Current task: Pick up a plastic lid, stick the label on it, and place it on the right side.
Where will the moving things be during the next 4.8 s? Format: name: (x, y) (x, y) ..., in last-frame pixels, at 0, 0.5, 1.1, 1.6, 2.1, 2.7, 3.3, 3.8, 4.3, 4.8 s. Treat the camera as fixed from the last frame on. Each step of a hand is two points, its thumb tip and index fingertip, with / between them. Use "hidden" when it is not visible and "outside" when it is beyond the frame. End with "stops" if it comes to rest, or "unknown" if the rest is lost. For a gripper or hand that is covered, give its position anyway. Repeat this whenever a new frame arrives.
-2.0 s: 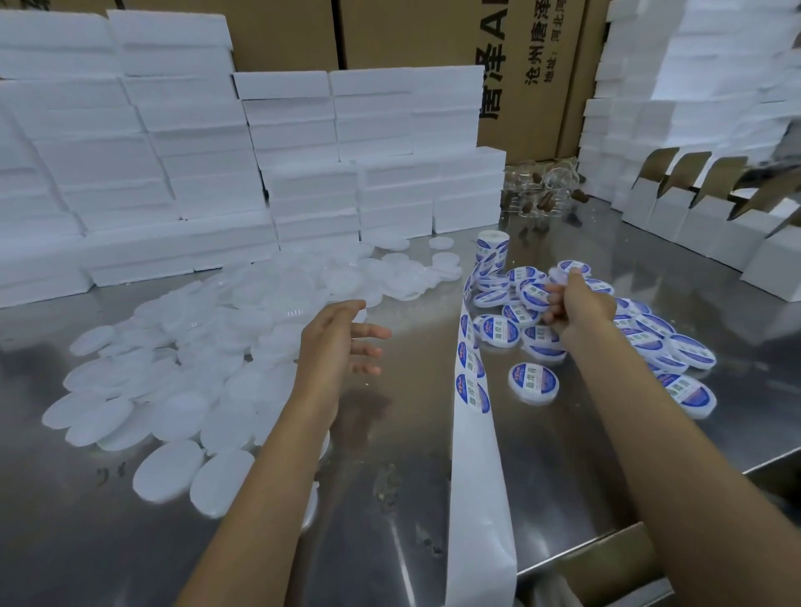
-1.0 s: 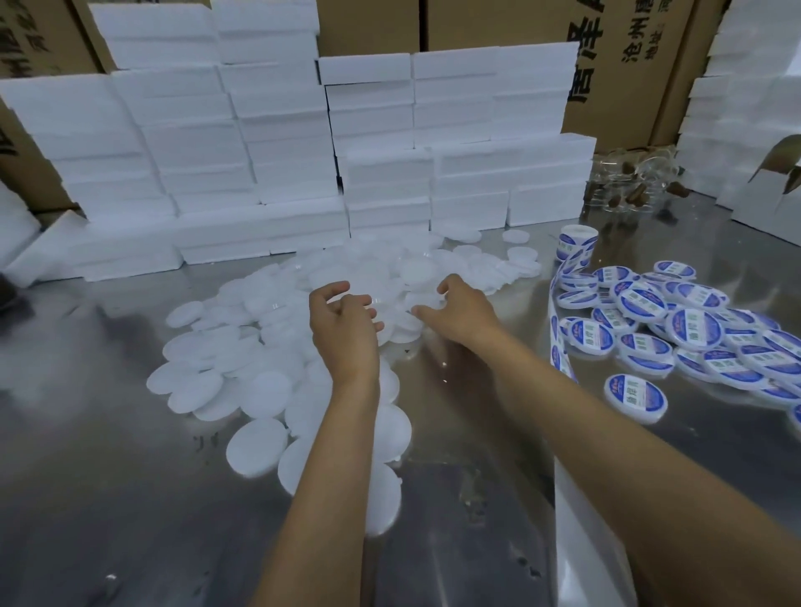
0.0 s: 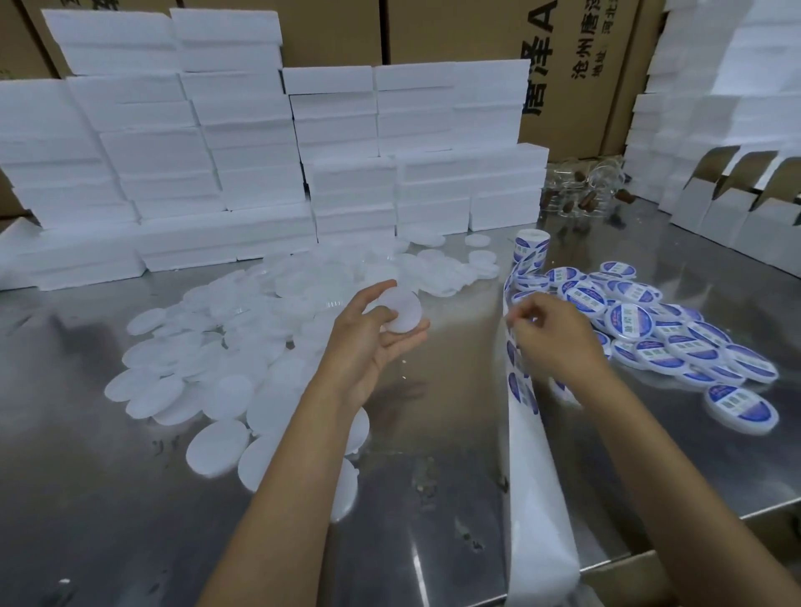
round plastic lid: (398, 309) (386, 328) (395, 336) (413, 338) (425, 341) (425, 342) (418, 342) (415, 324) (419, 325) (422, 324)
strip of blue labels: (523, 392) (418, 374) (426, 387) (445, 387) (452, 387) (451, 387) (455, 377) (515, 370) stops
round blue label: (523, 393) (414, 375) (423, 390) (441, 388) (446, 389) (446, 388) (467, 333) (419, 319) (422, 322) (425, 323)
left hand: (394, 317)/(399, 287) (396, 328)/(394, 303) (399, 338)/(409, 318) (414, 336)/(429, 317) (424, 339)/(443, 320) (426, 337)/(440, 318) (417, 339)/(432, 324) (369, 290)/(423, 301) (383, 288)/(426, 300) (397, 288)/(435, 302)
right hand: (515, 320)/(503, 318) (418, 376)/(439, 355) (419, 387)/(431, 363) (430, 383)/(439, 366) (434, 383)/(443, 370) (440, 379)/(446, 368) (467, 337)/(473, 326) (410, 326)/(421, 306) stops

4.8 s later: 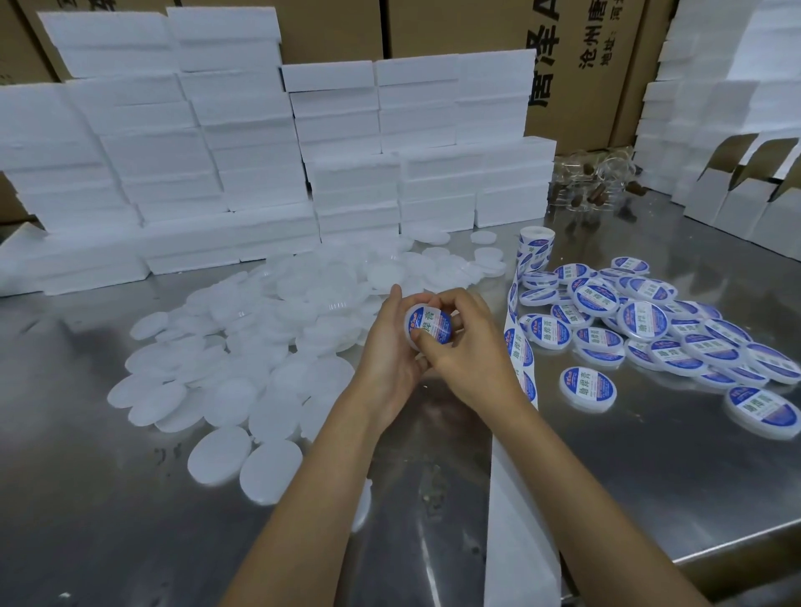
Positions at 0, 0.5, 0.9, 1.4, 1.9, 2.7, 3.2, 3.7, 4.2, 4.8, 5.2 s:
round plastic lid: (427, 327) (423, 326) (431, 319) (444, 321) (430, 327) (435, 317) (434, 313) (445, 312) (425, 324) (571, 266) (597, 295)
left hand: (401, 290)/(440, 304) (395, 289)/(435, 302) (398, 289)/(440, 295) (451, 334)/(447, 293) (423, 296)/(420, 308) (419, 288)/(409, 314) (448, 318)/(427, 291) (446, 320)/(441, 284) (421, 297)/(400, 318) (401, 315)/(418, 309) (393, 313)/(412, 307)
right hand: (415, 329)/(428, 309) (412, 332)/(444, 275) (417, 317)/(455, 342) (469, 296)/(473, 339) (446, 307)/(473, 345) (456, 306)/(471, 341) (453, 301)/(462, 337) (460, 307)/(466, 336) (428, 321)/(457, 351) (572, 275)/(547, 295) (604, 293)/(581, 301)

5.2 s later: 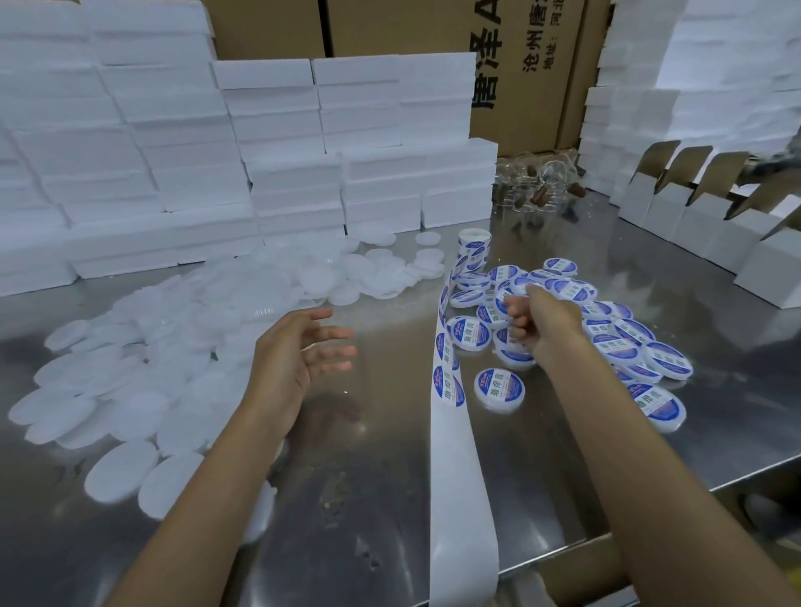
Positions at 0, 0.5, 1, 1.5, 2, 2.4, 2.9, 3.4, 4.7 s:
round plastic lid: (516, 298) (502, 312) stops
round plastic lid: hidden (259, 444) (254, 435) (311, 326) (318, 338) (319, 342) (328, 347) (329, 349) (331, 336)
strip of blue labels: (448, 386) (448, 386) (448, 386) (448, 386) (438, 389) (359, 386) (349, 400) (352, 402) (370, 387)
round blue label: (448, 386) (448, 386) (448, 386) (446, 386) (444, 386) (366, 383) (361, 398) (366, 399) (393, 374)
left hand: (312, 320)/(332, 313) (253, 305)/(274, 299) (221, 301)/(249, 290) (317, 310)/(332, 312) (324, 333)/(331, 312) (326, 340)/(334, 319) (332, 346)/(344, 328) (334, 346)/(346, 328) (336, 331)/(346, 309)
right hand: (525, 296)/(504, 304) (294, 401)/(292, 395) (249, 447)/(243, 402) (331, 324)/(307, 316) (436, 329)/(424, 317) (362, 386)/(367, 358) (355, 399)/(357, 375) (360, 397)/(356, 378) (388, 374)/(390, 360)

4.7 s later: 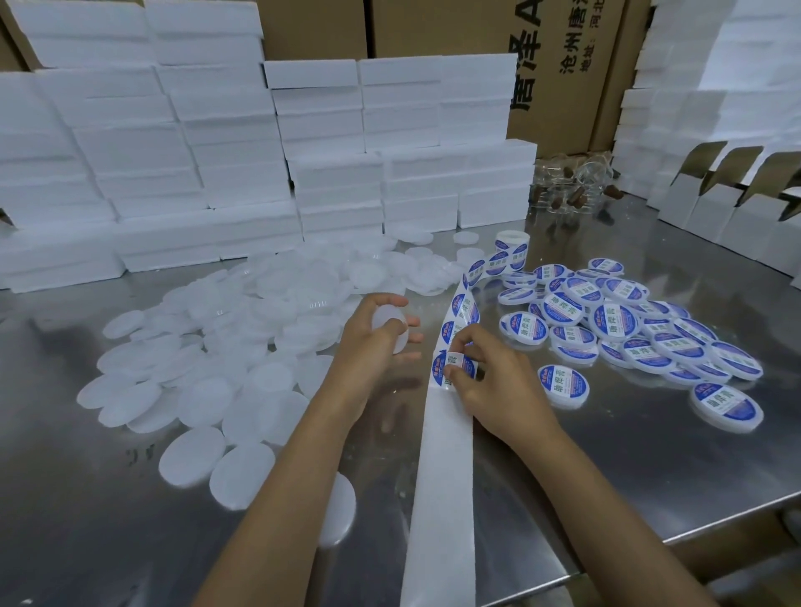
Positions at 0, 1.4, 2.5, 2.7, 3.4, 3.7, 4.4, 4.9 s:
round plastic lid: (390, 328) (414, 335) (419, 339) (424, 337) (415, 339) (422, 334) (427, 325) (558, 267)
strip of blue labels: (451, 375) (458, 413) stops
round blue label: (452, 368) (416, 331) (419, 339) (425, 334) (416, 336) (423, 333) hidden hidden
left hand: (397, 323)/(406, 302) (404, 312)/(428, 307) (415, 313)/(449, 313) (397, 297)/(448, 311) (417, 314)/(441, 312) (423, 317)/(442, 311) (417, 310)/(429, 309) (405, 326)/(405, 300)
right hand: (449, 367)/(452, 353) (407, 340)/(420, 319) (438, 310)/(429, 327) (399, 327)/(434, 347) (413, 329)/(438, 354) (450, 317)/(446, 343) (435, 315)/(452, 364) (564, 272)/(539, 286)

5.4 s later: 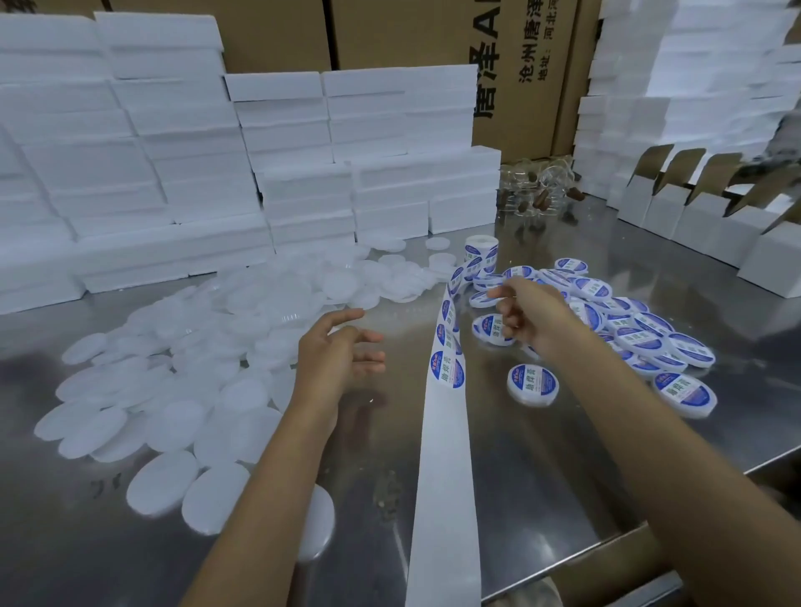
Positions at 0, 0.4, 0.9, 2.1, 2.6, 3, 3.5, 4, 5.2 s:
round plastic lid: (315, 522) (315, 522) (301, 493) (365, 339) (373, 344) (371, 349) (367, 337) (380, 338) (389, 331)
strip of blue labels: (447, 383) (447, 383) (447, 383) (391, 399) (393, 398) (388, 391) (424, 412) stops
round blue label: (447, 368) (447, 368) (447, 368) (399, 390) (396, 385) (414, 328) (382, 336) (384, 336) (389, 331)
left hand: (352, 334)/(364, 313) (292, 317)/(306, 303) (284, 308)/(295, 297) (374, 333)/(376, 315) (375, 327)/(388, 319) (370, 325)/(387, 328) (363, 317)/(382, 308) (354, 309)/(393, 312) (368, 303)/(399, 308)
right hand: (503, 289)/(487, 299) (350, 397)/(340, 401) (315, 518)/(300, 459) (397, 392)/(400, 360) (397, 386)/(401, 371) (417, 329)/(426, 321) (379, 335)/(389, 324) (379, 339)/(390, 326) (390, 316)/(409, 346)

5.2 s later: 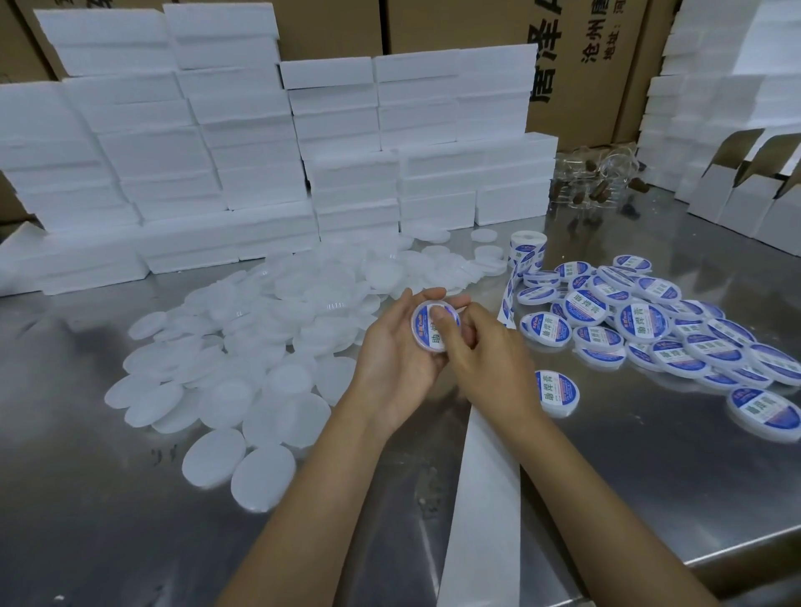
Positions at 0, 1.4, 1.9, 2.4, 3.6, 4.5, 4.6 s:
round plastic lid: (436, 325) (438, 314) (433, 316) (446, 313) (598, 290) hidden hidden
left hand: (414, 295)/(447, 302) (424, 295)/(446, 280) (451, 319)/(424, 296) (454, 328)/(443, 288) (422, 339)/(437, 332) (400, 329)/(420, 322) (402, 324)/(421, 320)
right hand: (437, 310)/(455, 342) (451, 307)/(454, 338) (452, 302)/(457, 341) (460, 304)/(472, 343) (613, 281)/(586, 282) (437, 285)/(442, 264) (433, 281)/(436, 264)

